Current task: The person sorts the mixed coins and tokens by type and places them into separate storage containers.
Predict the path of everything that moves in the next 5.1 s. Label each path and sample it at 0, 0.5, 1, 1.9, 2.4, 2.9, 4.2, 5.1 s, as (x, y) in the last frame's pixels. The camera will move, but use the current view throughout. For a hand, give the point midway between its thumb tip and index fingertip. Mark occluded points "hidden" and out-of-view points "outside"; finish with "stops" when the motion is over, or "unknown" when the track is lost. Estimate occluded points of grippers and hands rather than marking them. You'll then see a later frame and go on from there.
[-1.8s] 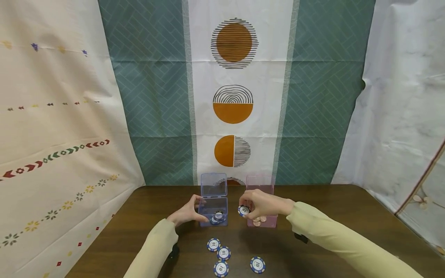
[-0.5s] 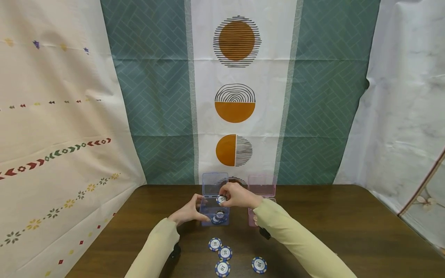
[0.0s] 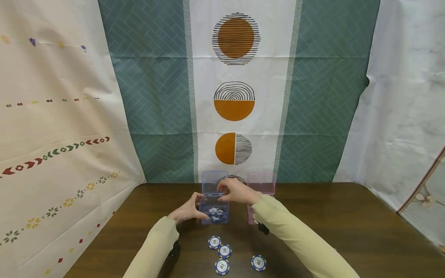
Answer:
blue and white poker chip: (259, 263) (259, 263) (259, 263) (259, 263) (257, 261) (253, 255) (240, 222) (224, 201)
right hand: (216, 197) (221, 206) (238, 233) (258, 262) (256, 262) (253, 258) (238, 224) (222, 205)

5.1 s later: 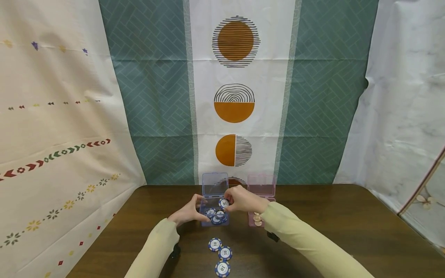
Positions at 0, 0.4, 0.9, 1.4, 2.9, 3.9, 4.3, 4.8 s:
blue and white poker chip: (225, 253) (225, 253) (225, 253) (225, 253) (225, 253) (225, 253) (225, 250) (226, 243)
right hand: (222, 207) (220, 202) (220, 197) (218, 203) (224, 251) (224, 253) (224, 252) (225, 245)

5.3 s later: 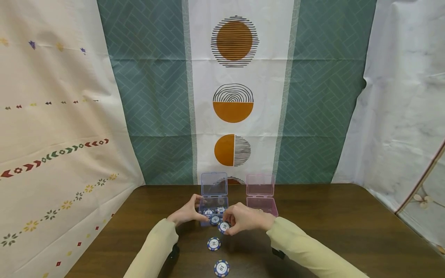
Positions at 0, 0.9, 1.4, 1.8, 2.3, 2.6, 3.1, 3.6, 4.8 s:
blue and white poker chip: (225, 228) (220, 199) (220, 198) (210, 210) stops
right hand: (223, 229) (218, 201) (217, 200) (215, 195) (213, 195) (214, 200) (213, 215) (212, 232) (210, 244)

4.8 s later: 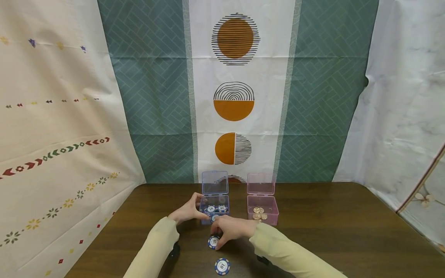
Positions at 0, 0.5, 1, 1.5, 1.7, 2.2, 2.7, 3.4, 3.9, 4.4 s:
blue and white poker chip: (214, 242) (221, 242) (233, 250) (232, 248) (232, 248) (232, 246) (229, 223) (228, 201) (220, 189) (215, 191)
right hand: (212, 242) (213, 244) (221, 245) (230, 250) (230, 249) (230, 247) (227, 226) (226, 202) (217, 191) (212, 193)

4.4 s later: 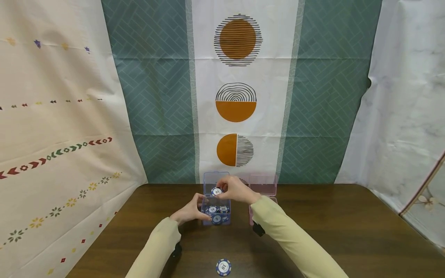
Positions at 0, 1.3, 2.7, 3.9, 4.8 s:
blue and white poker chip: (223, 267) (223, 267) (223, 266) (225, 247) (228, 224)
right hand: (214, 194) (214, 220) (221, 268) (222, 248) (225, 225)

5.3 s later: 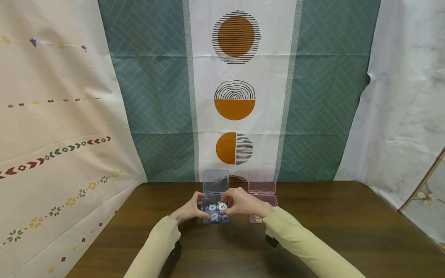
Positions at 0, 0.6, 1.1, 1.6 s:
right hand: (220, 209) (218, 202) (218, 202) (217, 197)

